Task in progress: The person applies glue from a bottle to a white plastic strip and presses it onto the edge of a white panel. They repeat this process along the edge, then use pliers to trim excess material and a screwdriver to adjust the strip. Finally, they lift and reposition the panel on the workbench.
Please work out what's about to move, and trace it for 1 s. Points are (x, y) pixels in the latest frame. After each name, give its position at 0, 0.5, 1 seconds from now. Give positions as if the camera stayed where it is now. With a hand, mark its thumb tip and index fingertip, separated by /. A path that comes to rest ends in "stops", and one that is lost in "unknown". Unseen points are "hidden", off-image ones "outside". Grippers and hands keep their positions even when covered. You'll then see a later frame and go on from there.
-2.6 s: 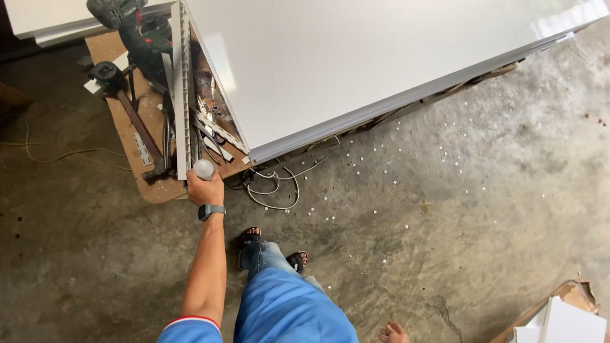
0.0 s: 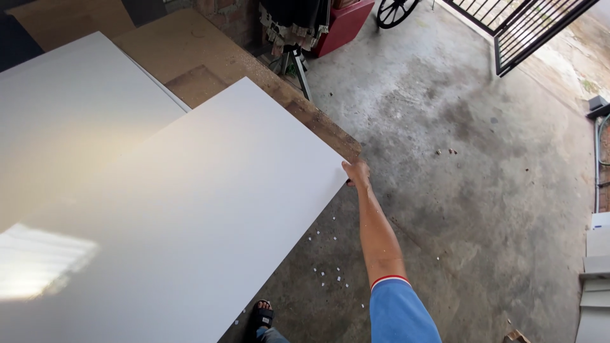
large glossy white panel: (162, 238) (155, 245) (143, 268)
right hand: (344, 161)/(353, 157) (345, 161)/(351, 168) (351, 164)/(360, 170)

